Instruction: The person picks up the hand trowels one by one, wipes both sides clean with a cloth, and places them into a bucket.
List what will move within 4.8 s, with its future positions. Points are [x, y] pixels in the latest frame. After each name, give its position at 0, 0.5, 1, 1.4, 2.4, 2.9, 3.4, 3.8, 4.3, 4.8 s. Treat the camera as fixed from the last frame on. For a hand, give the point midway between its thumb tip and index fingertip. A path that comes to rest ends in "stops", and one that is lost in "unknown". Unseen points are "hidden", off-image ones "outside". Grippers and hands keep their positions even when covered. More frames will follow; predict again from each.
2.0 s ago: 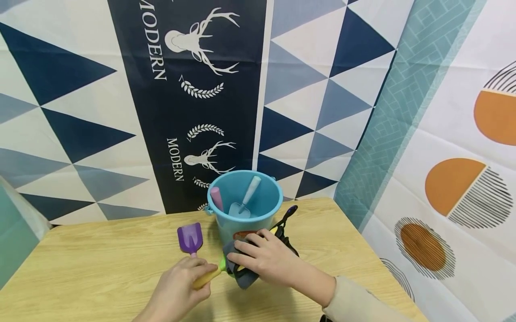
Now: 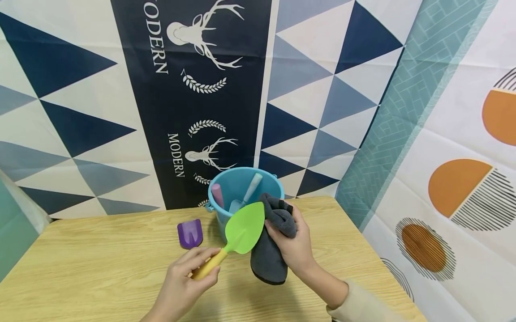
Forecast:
dark gray and yellow cloth: [272, 240] [264, 253] [272, 239] [274, 227] [264, 246] [267, 247] [271, 235] [266, 251] [260, 265] [277, 235]
right hand: [279, 211] [264, 226] [273, 216] [279, 204] [266, 220] [267, 223] [273, 215] [265, 222] [261, 233] [278, 215]

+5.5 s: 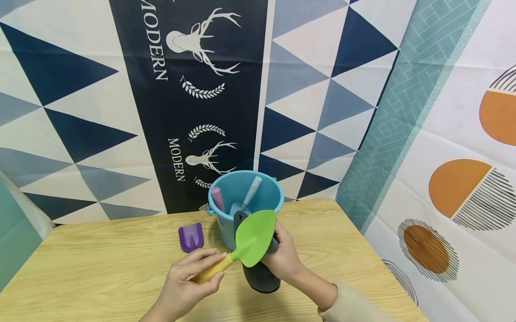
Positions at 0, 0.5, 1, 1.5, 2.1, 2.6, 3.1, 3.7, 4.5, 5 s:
green trowel with yellow handle: [237, 254] [227, 248] [220, 241] [221, 237] [217, 232] [210, 224] [206, 220] [214, 210] [223, 205] [224, 205]
dark gray and yellow cloth: [263, 267] [264, 247] [262, 240] [256, 249] [260, 250] [264, 253] [265, 254] [266, 254] [267, 255] hidden
left hand: [232, 267] [222, 263] [217, 254] [220, 249] [216, 246] [211, 235] [206, 232] [209, 224] [217, 214] [219, 211]
right hand: [262, 235] [263, 226] [266, 220] [256, 234] [258, 237] [261, 242] [262, 244] stops

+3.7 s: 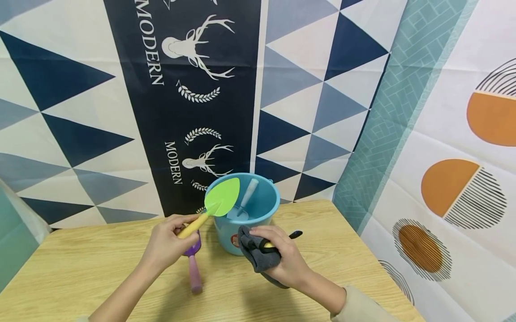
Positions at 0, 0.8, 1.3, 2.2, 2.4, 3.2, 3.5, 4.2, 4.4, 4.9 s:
green trowel with yellow handle: [210, 212] [218, 207] stops
left hand: [205, 226] [213, 215] [215, 212] [221, 205] [224, 201] [229, 198] [228, 197] [230, 199] stops

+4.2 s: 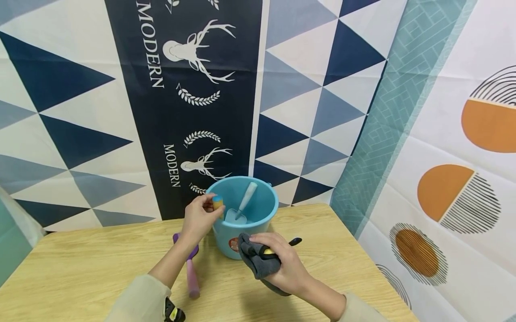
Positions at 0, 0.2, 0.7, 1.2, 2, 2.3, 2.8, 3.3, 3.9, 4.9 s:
left hand: [229, 202] [229, 202] [229, 204] [226, 203] [222, 204] [217, 209] [207, 216] [198, 226] [194, 243] [197, 266]

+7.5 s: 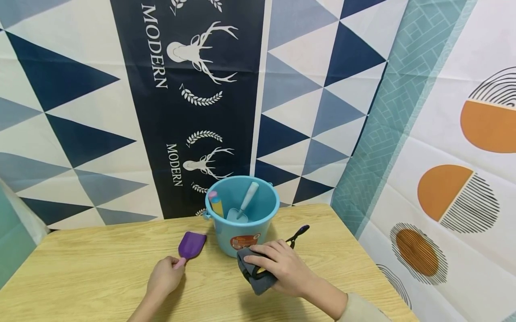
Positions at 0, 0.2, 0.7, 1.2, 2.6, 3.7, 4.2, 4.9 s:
purple shovel with pink handle: [184, 259] [182, 260] [182, 262] [184, 268] [206, 280] [223, 279] [218, 278] [221, 269]
dark gray and yellow cloth: [261, 267] [261, 268] [261, 267] [261, 267] [257, 269] [248, 274] [257, 269] [249, 274]
left hand: [189, 264] [187, 265] [188, 267] [189, 274] [208, 288] [223, 287] [220, 289] [223, 278]

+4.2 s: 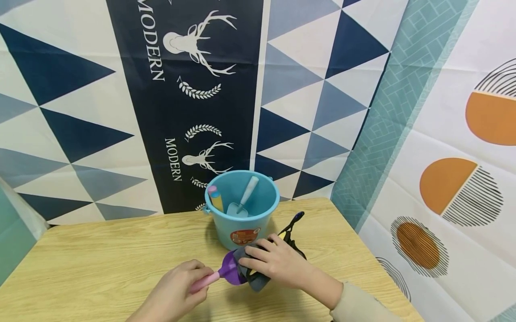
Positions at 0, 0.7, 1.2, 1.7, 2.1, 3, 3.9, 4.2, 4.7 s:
purple shovel with pink handle: [218, 274] [221, 265] [214, 265] [225, 268] [217, 269] [216, 259] [216, 255] [221, 250] [224, 247]
dark gray and yellow cloth: [258, 265] [250, 269] [267, 260] [254, 262] [267, 249] [264, 260] [278, 240] [272, 242] [261, 252]
left hand: [221, 285] [223, 273] [216, 273] [224, 277] [219, 278] [217, 268] [217, 265] [224, 261] [228, 257]
right hand: [254, 263] [244, 269] [260, 260] [246, 259] [260, 247] [258, 259] [277, 227] [274, 224] [262, 237]

